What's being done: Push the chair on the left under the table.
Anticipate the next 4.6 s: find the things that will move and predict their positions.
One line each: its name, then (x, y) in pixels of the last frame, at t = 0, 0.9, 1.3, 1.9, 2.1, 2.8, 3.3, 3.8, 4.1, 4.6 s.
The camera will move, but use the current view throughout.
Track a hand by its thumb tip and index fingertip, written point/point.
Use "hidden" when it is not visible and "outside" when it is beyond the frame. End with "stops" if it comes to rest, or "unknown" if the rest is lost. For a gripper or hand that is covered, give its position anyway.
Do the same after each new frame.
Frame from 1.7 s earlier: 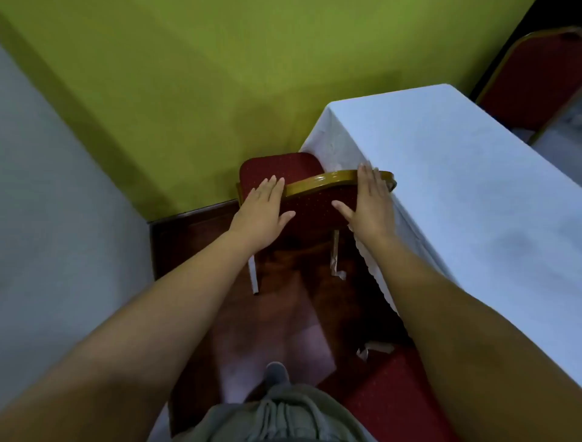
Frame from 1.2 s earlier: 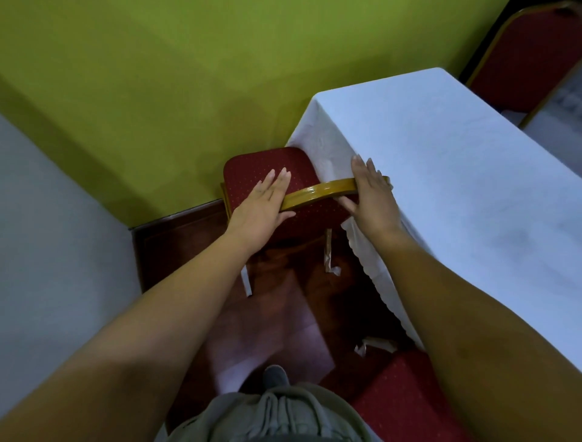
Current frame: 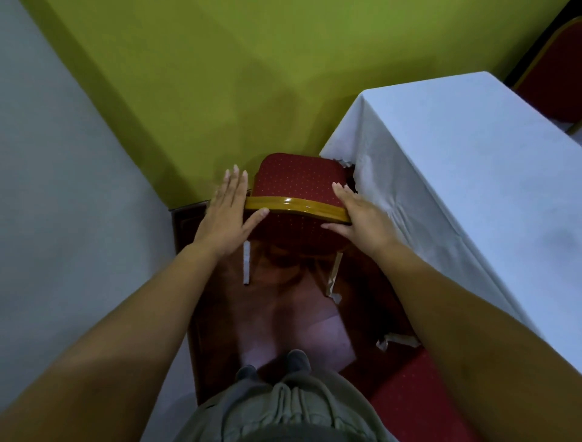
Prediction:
red padded chair with gold frame: (296, 210) (288, 224) (281, 223) (303, 213) (325, 204) (337, 185) (310, 174) (277, 168) (282, 167) (307, 166)
left hand: (265, 209)/(242, 171) (234, 181)/(223, 162) (215, 172)/(208, 155) (231, 164)/(224, 153) (262, 157)/(253, 147) (304, 139)/(303, 129) (294, 133)/(304, 123) (248, 117)/(263, 107) (258, 117)/(273, 108) (301, 119)/(311, 110)
right hand: (322, 225)/(336, 181) (293, 248)/(308, 211) (269, 245)/(284, 212) (274, 244)/(286, 213) (303, 236)/(317, 203) (336, 207)/(350, 180) (318, 195)/(346, 174) (255, 184)/(279, 169) (268, 186)/(295, 169) (314, 182)/(349, 165)

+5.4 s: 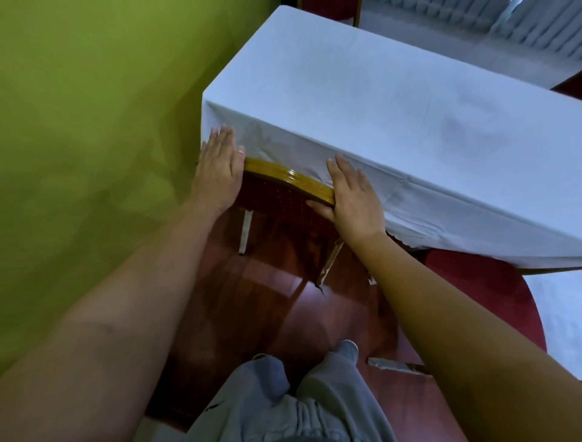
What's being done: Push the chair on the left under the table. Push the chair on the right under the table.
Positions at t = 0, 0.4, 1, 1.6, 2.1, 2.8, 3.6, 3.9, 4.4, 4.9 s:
red padded chair with gold frame: (284, 202) (283, 192) (298, 209) (271, 201) stops
red padded chair with gold frame: (496, 292) (496, 292) (496, 292) (496, 292) (496, 292) (496, 292) (574, 319) outside (574, 320) (546, 320)
left hand: (237, 148)/(228, 128) (240, 137)/(229, 119) (290, 166)/(272, 136) (412, 254)/(401, 220) (555, 349)/(533, 310) outside outside outside outside outside
right hand: (309, 200)/(332, 160) (309, 189)/(336, 151) (335, 223)/(355, 187) (466, 302)/(488, 275) outside outside outside outside outside outside

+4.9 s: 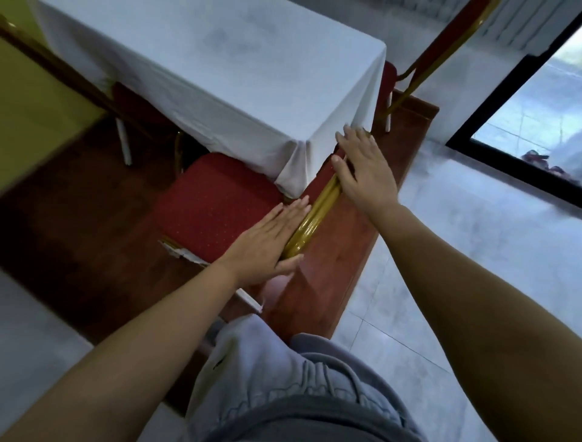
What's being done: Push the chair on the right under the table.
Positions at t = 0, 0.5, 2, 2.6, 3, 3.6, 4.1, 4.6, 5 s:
red padded chair with gold frame: (264, 210) (225, 204) (197, 215) (189, 231) (182, 236) (178, 227) (179, 192) (170, 183) (170, 184)
left hand: (302, 253)/(305, 206) (199, 247)/(192, 206) (104, 234)/(91, 210) (58, 265)/(22, 244) (29, 272)/outside (13, 233)/outside (18, 160)/(11, 141) outside outside/(3, 115)
right hand: (335, 154)/(339, 133) (247, 165)/(249, 142) (219, 178)/(226, 187) (181, 261)/(173, 225) (158, 292)/(153, 244) (133, 275)/(133, 226) (103, 210)/(118, 173) (63, 188)/(81, 147) (65, 188)/(90, 154)

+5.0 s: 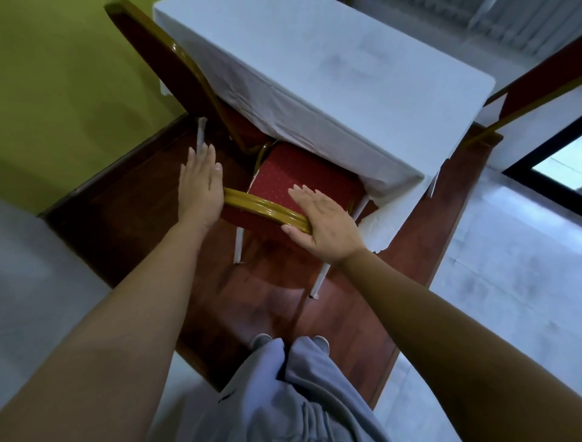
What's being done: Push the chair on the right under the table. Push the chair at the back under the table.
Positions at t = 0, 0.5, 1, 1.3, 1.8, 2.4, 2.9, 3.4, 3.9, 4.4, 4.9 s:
red padded chair with gold frame: (282, 202) (284, 193) (284, 184) (285, 178) (287, 176) (289, 173) (285, 171) (285, 171) (285, 171) (285, 171) hidden
left hand: (214, 163)/(208, 144) (210, 146)/(207, 127) (207, 116)/(208, 100) (218, 99)/(218, 85) (232, 84)/(232, 71) (248, 90)/(249, 83) (303, 113)/(297, 99) (408, 180)/(405, 157) (476, 176)/(471, 158) (526, 117)/(519, 104) (558, 89)/(549, 76)
right hand: (283, 224)/(292, 189) (278, 206)/(292, 176) (266, 175)/(290, 152) (271, 156)/(295, 138) (280, 137)/(304, 123) (282, 133)/(308, 119) (346, 171)/(362, 161) (442, 208)/(461, 195) (518, 198)/(534, 190) (576, 132)/outside outside

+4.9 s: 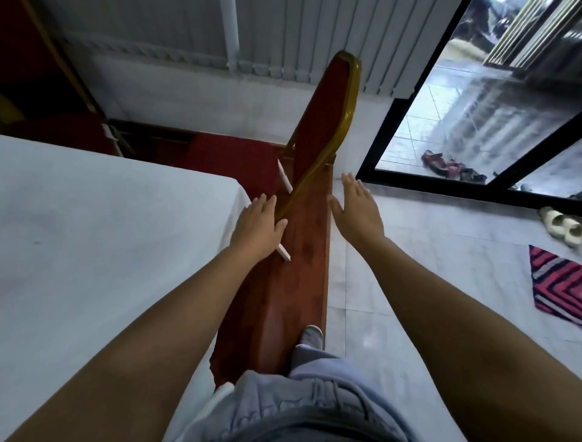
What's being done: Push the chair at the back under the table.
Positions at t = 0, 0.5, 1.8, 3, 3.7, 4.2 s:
red padded chair with gold frame: (277, 159) (277, 159) (307, 123) (241, 93) (257, 85) (240, 86)
left hand: (284, 216)/(272, 192) (328, 149)/(314, 125) (369, 117)/(353, 95) (291, 75)/(273, 55) (313, 48)/(290, 37) (289, 50)/(266, 37)
right hand: (331, 193)/(347, 171) (348, 113)/(362, 95) (353, 60)/(356, 43) (266, 24)/(263, 9) (275, 4)/outside (246, 2)/outside

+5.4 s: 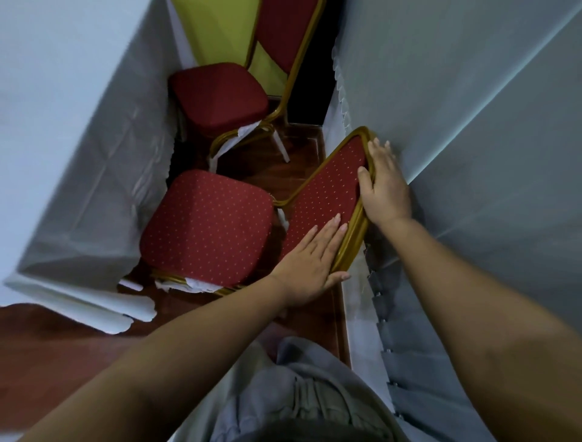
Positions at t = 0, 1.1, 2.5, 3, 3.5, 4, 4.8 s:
red padded chair with gold frame: (271, 228) (212, 175) (193, 143) (202, 138) (201, 138) (215, 128) (196, 118)
left hand: (348, 269)/(341, 224) (264, 195)/(252, 157) (234, 154)/(212, 131) (225, 128)/(202, 114) (224, 129)/(200, 114) (217, 116)/(184, 113) (175, 108)/(139, 112)
right hand: (362, 163)/(371, 139) (250, 103)/(254, 95) (210, 91)/(204, 74) (217, 85)/(204, 71) (218, 84)/(201, 77) (219, 73)/(198, 76) (183, 66)/(162, 72)

